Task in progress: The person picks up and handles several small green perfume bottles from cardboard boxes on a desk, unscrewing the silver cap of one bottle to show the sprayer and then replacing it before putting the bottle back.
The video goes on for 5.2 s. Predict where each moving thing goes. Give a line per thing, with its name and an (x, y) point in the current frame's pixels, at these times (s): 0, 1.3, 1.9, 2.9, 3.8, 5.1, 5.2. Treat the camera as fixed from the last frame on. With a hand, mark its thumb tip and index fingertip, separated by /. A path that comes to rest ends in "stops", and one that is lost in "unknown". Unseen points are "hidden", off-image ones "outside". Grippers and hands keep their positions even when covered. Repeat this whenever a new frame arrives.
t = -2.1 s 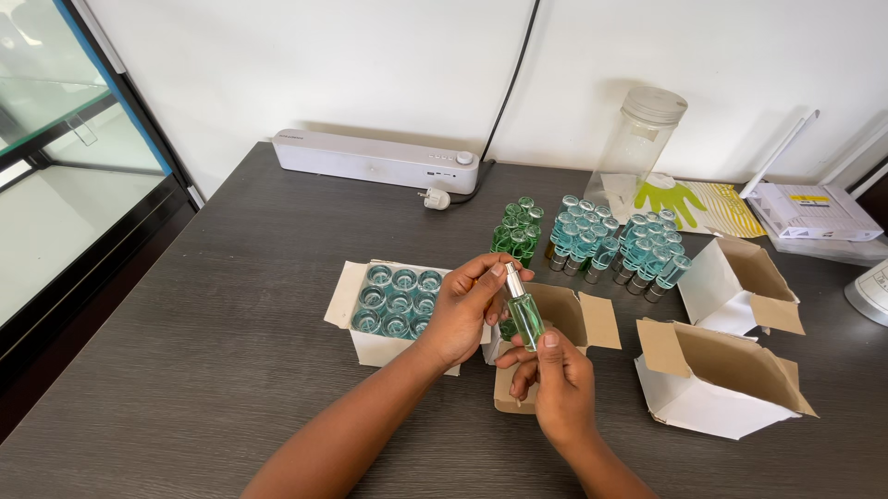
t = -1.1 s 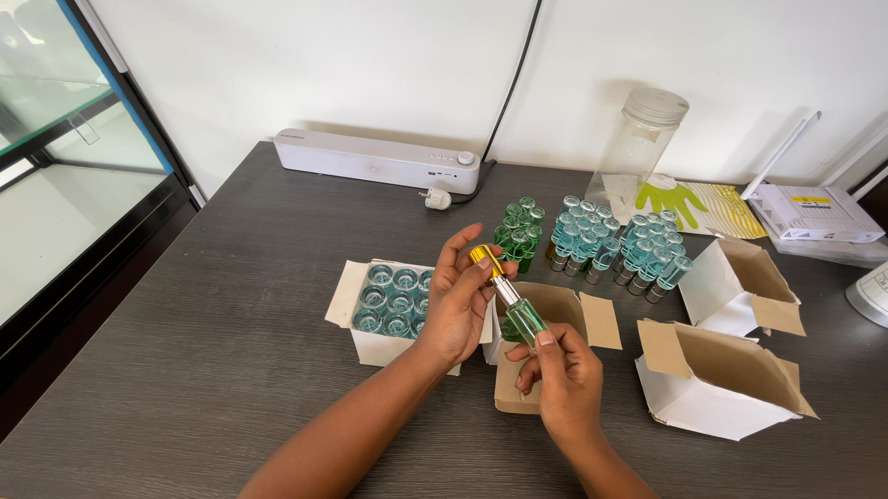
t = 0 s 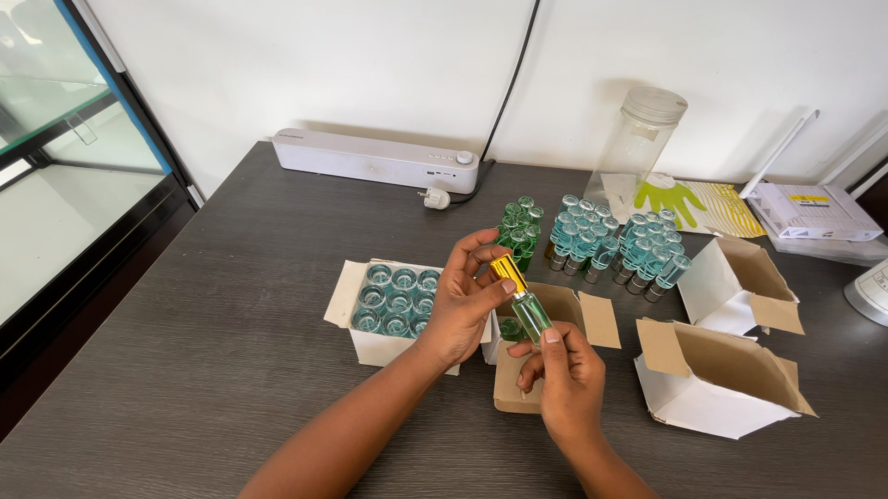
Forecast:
green glass perfume bottle: (529, 313) (536, 309) (575, 294) (552, 325) (551, 333) stops
gold bottle cap: (508, 274) (518, 279) (539, 283) hidden hidden hidden hidden
left hand: (514, 285)/(495, 236) (513, 291)/(509, 247) (503, 280)/(506, 240) (510, 285)/(509, 241) (521, 294)/(537, 265) (487, 264)/(495, 246) (484, 264)/(493, 246)
right hand: (551, 332)/(532, 342) (571, 316)/(528, 336) (578, 305)/(595, 281) (552, 335)/(552, 309) (548, 340)/(548, 323) (570, 281)/(560, 272) (564, 263)/(553, 251)

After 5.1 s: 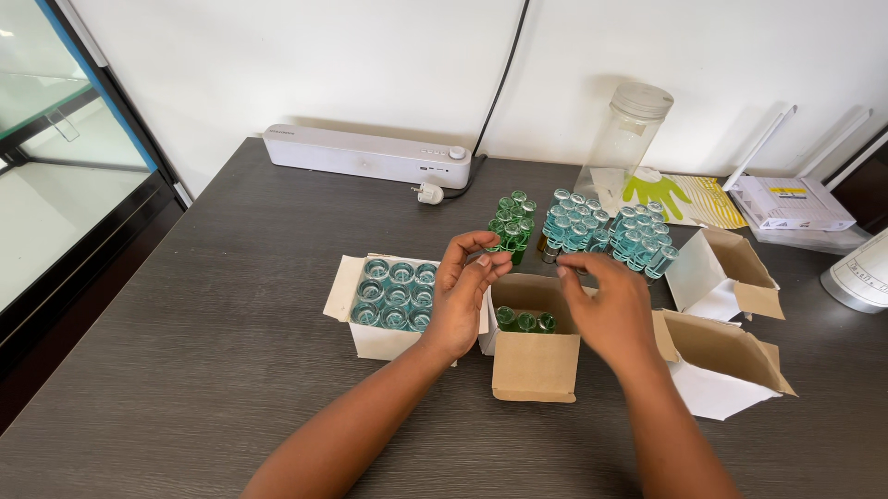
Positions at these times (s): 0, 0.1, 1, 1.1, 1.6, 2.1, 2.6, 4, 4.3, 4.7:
green glass perfume bottle: (522, 238) (522, 238) (518, 243) (518, 243) (515, 246) (520, 244) (540, 224) (524, 298) stops
silver bottle cap: hidden hidden hidden hidden hidden (514, 258) (510, 222) (513, 263) stops
left hand: (485, 257)/(492, 240) (483, 257)/(491, 240) (477, 252)/(483, 235) (478, 253)/(483, 236) (480, 254)/(483, 236) (478, 254)/(482, 237) (490, 251)/(501, 250) (518, 270)/(516, 253) (519, 271)/(520, 255) (512, 266)/(520, 253)
right hand: (566, 273)/(556, 264) (560, 255)/(549, 244) (520, 243)/(514, 226) (519, 243)/(515, 227) (511, 249)/(519, 234) (517, 249)/(527, 232) (570, 216)/(567, 219) (517, 330)/(544, 326) (516, 333)/(536, 324) (529, 322)/(528, 324)

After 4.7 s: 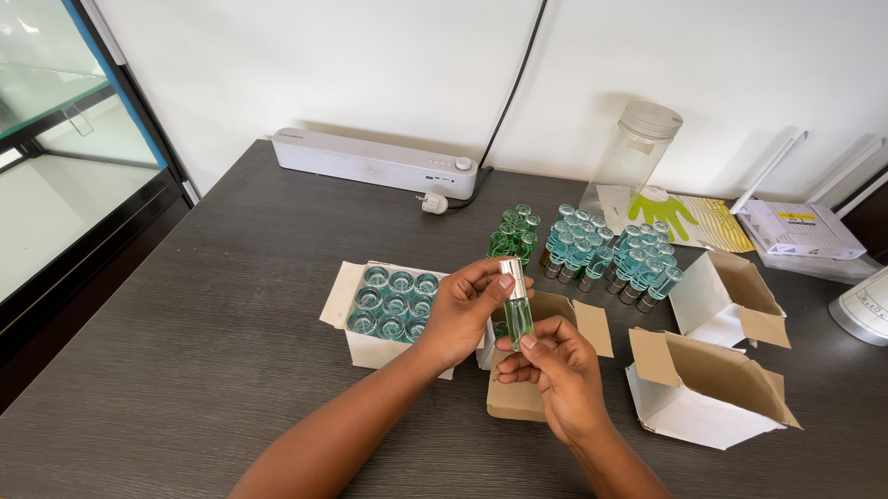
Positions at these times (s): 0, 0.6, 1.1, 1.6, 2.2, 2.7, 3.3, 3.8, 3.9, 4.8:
silver bottle cap: (512, 277) (508, 275) (508, 280) (509, 281) (500, 274) (477, 271) (478, 284) (483, 292) (482, 290) (475, 290)
left hand: (511, 280)/(519, 267) (505, 276)/(515, 253) (515, 286)/(510, 253) (510, 283)/(508, 255) (491, 269)/(502, 252) (463, 261)/(479, 252) (505, 277)/(507, 279) (521, 298)/(519, 283) (517, 291)/(520, 281) (506, 280)/(522, 278)
right hand: (526, 337)/(524, 340) (518, 339)/(511, 333) (512, 343)/(528, 339) (524, 339)/(523, 341) (538, 330)/(515, 345) (542, 329)/(524, 343) (527, 338)/(543, 326) (517, 345)/(549, 332) (513, 348)/(544, 335) (532, 340)/(511, 331)

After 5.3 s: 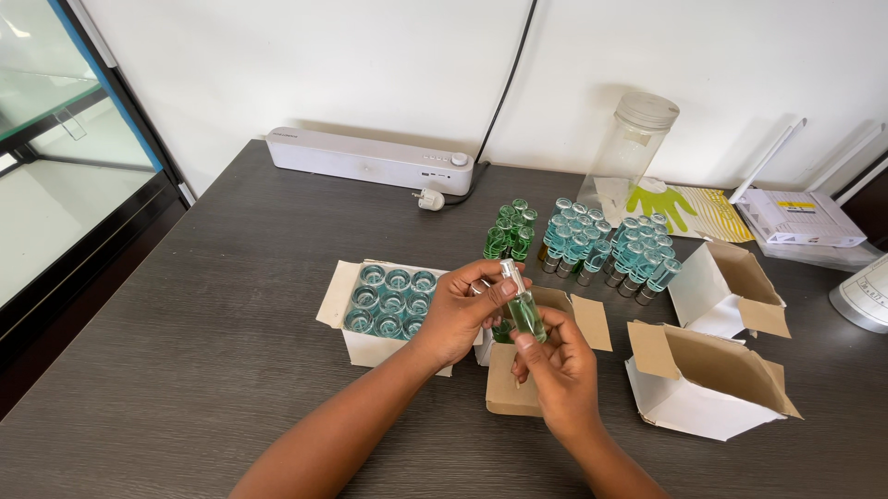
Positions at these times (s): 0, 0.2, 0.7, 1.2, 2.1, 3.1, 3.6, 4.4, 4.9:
left hand: (514, 284)/(520, 275) (506, 278)/(512, 260) (497, 270)/(509, 265) (497, 267)/(499, 269) (496, 268)/(507, 266) stops
right hand: (521, 337)/(523, 319) (521, 340)/(545, 318) (543, 329)/(546, 325) (532, 333)/(552, 313) (549, 324)/(535, 340) (521, 337)/(535, 327) (532, 333)/(517, 335) (523, 335)/(527, 328) (535, 332)/(514, 335)

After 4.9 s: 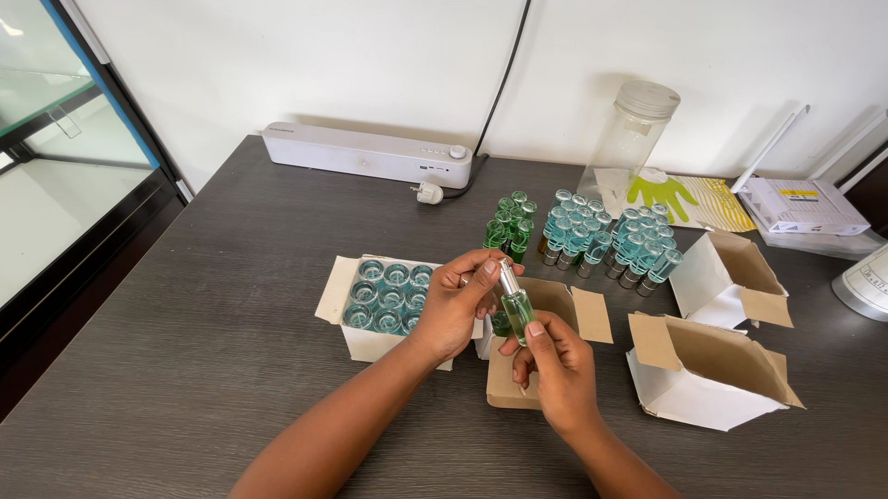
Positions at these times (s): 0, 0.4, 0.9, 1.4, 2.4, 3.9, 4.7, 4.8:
right hand: (534, 325)/(513, 328) (514, 334)/(531, 322) (533, 324)/(516, 333) (504, 340)/(530, 325) (533, 326)/(517, 314) (504, 341)/(528, 320) (524, 330)/(511, 335) (527, 328)/(509, 333)

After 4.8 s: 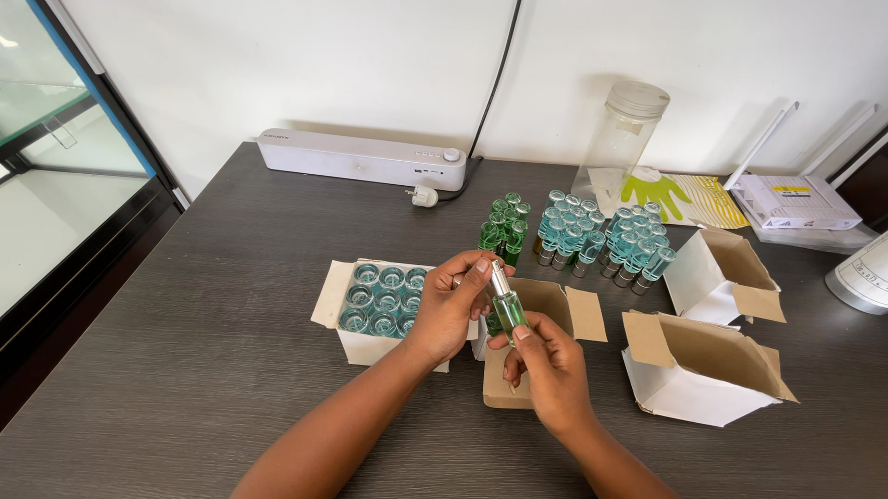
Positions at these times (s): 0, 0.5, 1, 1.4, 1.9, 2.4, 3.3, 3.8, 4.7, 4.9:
right hand: (520, 328)/(503, 333) (503, 339)/(531, 329) (511, 334)/(515, 327) (520, 328)/(511, 329) (512, 333)/(533, 322) (531, 322)/(528, 321) (517, 334)/(537, 315) (526, 325)/(523, 328) (543, 316)/(507, 333) (530, 324)/(513, 302)

